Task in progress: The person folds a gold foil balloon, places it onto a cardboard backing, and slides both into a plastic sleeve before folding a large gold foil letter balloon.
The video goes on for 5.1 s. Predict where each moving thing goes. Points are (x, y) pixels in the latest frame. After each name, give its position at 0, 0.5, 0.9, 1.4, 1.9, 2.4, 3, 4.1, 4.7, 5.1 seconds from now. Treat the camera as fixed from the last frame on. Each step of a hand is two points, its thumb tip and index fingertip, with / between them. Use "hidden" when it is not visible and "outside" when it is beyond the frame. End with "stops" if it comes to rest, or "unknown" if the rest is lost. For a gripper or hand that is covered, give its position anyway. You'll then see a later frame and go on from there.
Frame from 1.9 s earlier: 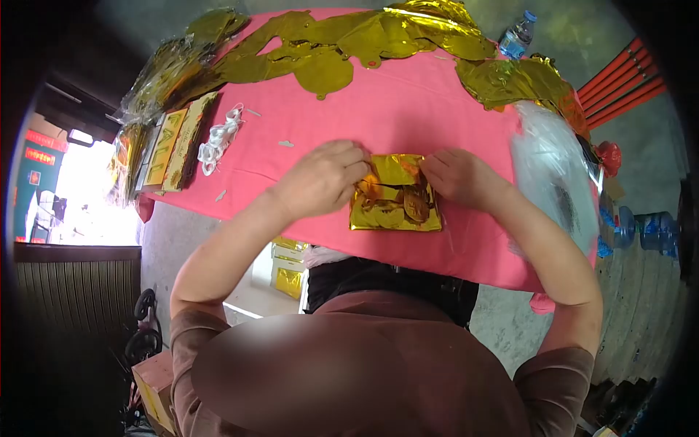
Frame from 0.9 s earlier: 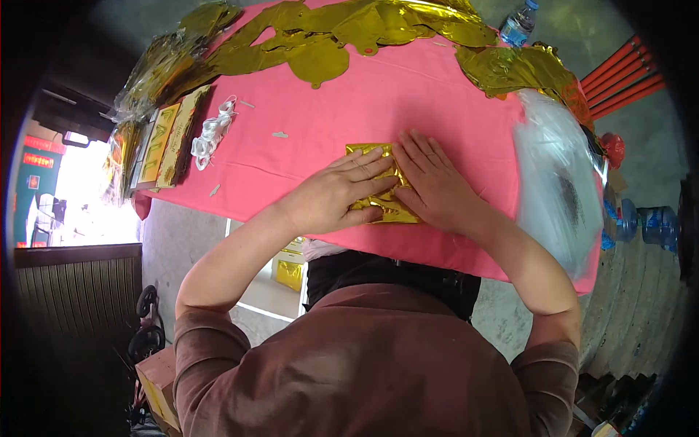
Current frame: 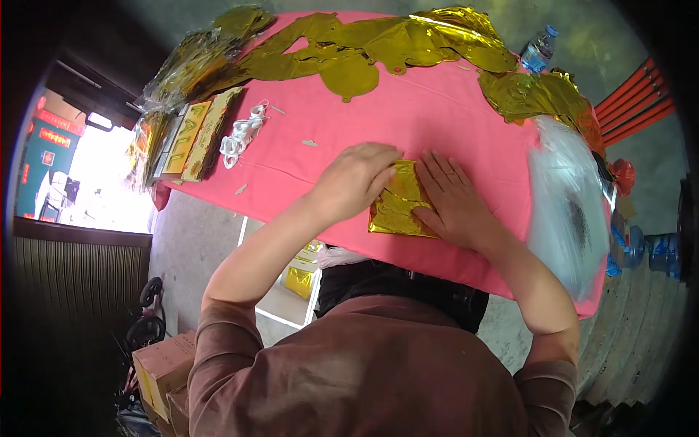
left hand: (390, 173)/(397, 154) (410, 200)/(417, 151) (406, 202)/(407, 151) (347, 209)/(331, 162) (349, 212)/(341, 207) (392, 159)/(392, 150) (374, 167)/(389, 159) (367, 179)/(378, 173) (374, 180)/(381, 172) (376, 181)/(373, 175)

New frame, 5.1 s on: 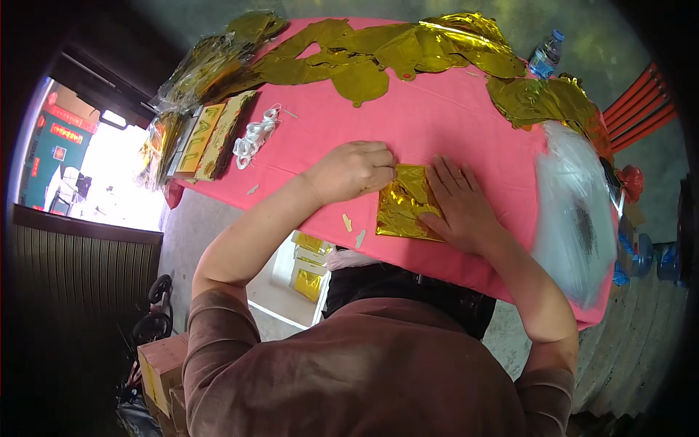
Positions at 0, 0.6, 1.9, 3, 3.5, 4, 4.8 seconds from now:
folded gold foil balloon: (417, 202) (417, 202) (417, 203) (426, 132) (427, 149) stops
left hand: (384, 184)/(381, 178) (371, 193)/(387, 182) (390, 176)/(379, 163) (385, 143)/(366, 137) (418, 197)/(415, 193) (267, 114)/(260, 104) (234, 100)/(232, 93)

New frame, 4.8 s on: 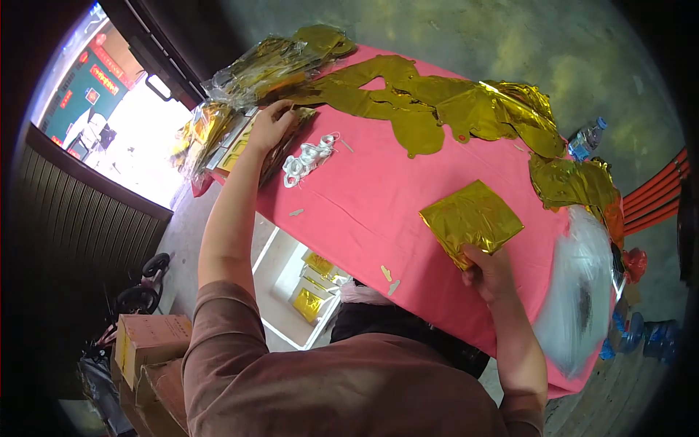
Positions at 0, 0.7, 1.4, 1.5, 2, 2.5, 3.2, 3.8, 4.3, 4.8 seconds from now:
folded gold foil balloon: (472, 222) (473, 224) (493, 212) (491, 213) (488, 212) (519, 201) (486, 209) (465, 224) stops
cardboard backing card: (251, 140) (221, 113) (446, 223) stops
small white ribbon coil: hidden hidden hidden hidden hidden (382, 136) (430, 183) hidden hidden hidden
left hand: (294, 114)/(292, 106) (213, 85)/(213, 81) (426, 173)/(425, 178) (427, 177)/(428, 182) (326, 134)/(317, 128) (379, 137)/(376, 134) (426, 189)/(428, 180) (452, 260)/(472, 228) stops
right hand: (466, 245)/(468, 238) (467, 243)/(468, 242) (484, 233)/(483, 230) (481, 234)/(481, 234) (478, 233)/(478, 233) (509, 221)/(509, 214) (487, 245)/(484, 225) (469, 248)/(468, 244) (470, 249)/(472, 245) (477, 258)/(489, 211)

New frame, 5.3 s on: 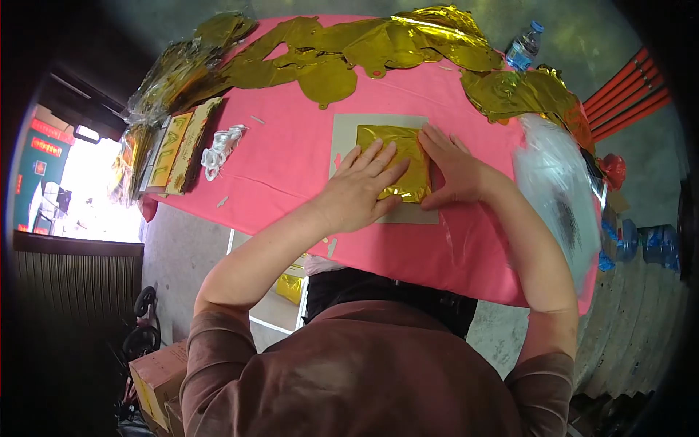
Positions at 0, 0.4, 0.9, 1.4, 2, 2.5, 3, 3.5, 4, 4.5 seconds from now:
folded gold foil balloon: (393, 164) (410, 169) (432, 177) (430, 178) (429, 179) (425, 173) (426, 176) (414, 191) (425, 177) (426, 177)
cardboard backing card: (383, 168) (399, 172) (420, 178) (420, 180) stops
clear plastic sleeve with printed text: hidden hidden hidden hidden (567, 220) (568, 226) (565, 228) (549, 209) (443, 111) (551, 81)

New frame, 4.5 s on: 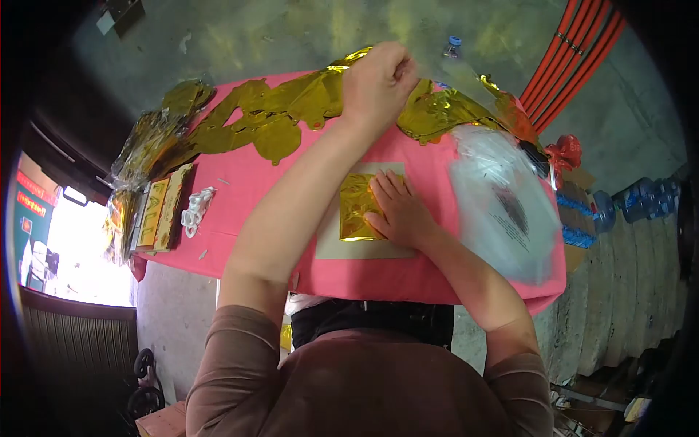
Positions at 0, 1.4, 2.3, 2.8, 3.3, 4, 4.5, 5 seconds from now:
folded gold foil balloon: (368, 206) (367, 207) (367, 206) (368, 206) (367, 204) (353, 214) stops
cardboard backing card: (364, 211) (358, 211) (357, 211) (358, 211) (357, 207) (342, 219) stops
clear plastic sleeve with printed text: (450, 92) (278, 219) (262, 212) (260, 214) (260, 214) (259, 214) (259, 215) (263, 210)
left hand: (419, 71)/(408, 66) (241, 235)/(240, 232) (293, 256)/(296, 233) (323, 188)/(315, 180) (333, 210)/(323, 209) (298, 216)/(288, 198) (299, 213)/(289, 206) (293, 207)/(287, 208)
right hand: (371, 215)/(377, 180) (371, 214)/(375, 178) (372, 215)/(377, 179) (369, 215)/(376, 178) (371, 214)/(376, 178) (355, 223)/(361, 185) stops

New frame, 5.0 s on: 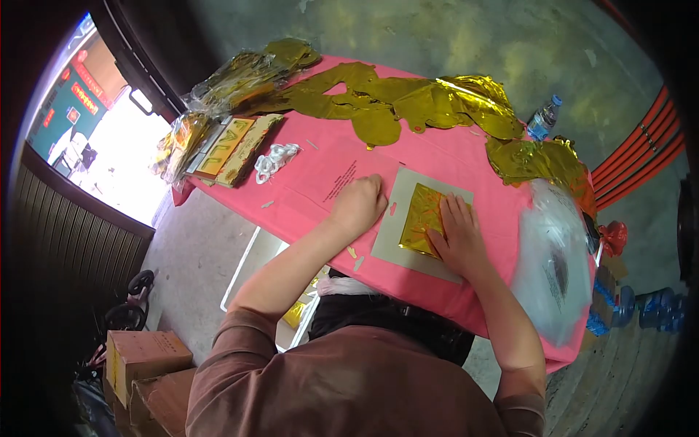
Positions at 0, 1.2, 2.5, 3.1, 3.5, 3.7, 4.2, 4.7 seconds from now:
clear plastic sleeve with printed text: (348, 186) (353, 200) (369, 199) (370, 200) (374, 199) (374, 200) (372, 199) (379, 199)
left hand: (380, 194)/(373, 193) (391, 219)/(385, 217) (410, 217)/(405, 208) (410, 224)/(407, 213) (414, 218)/(411, 209) (418, 223)/(411, 209) (408, 209)/(403, 174) (419, 222)/(420, 181)
right hand: (430, 232)/(446, 200) (429, 232)/(446, 199) (433, 246)/(450, 198) (451, 270)/(463, 209) (445, 267)/(460, 206) (442, 267)/(459, 207) stops

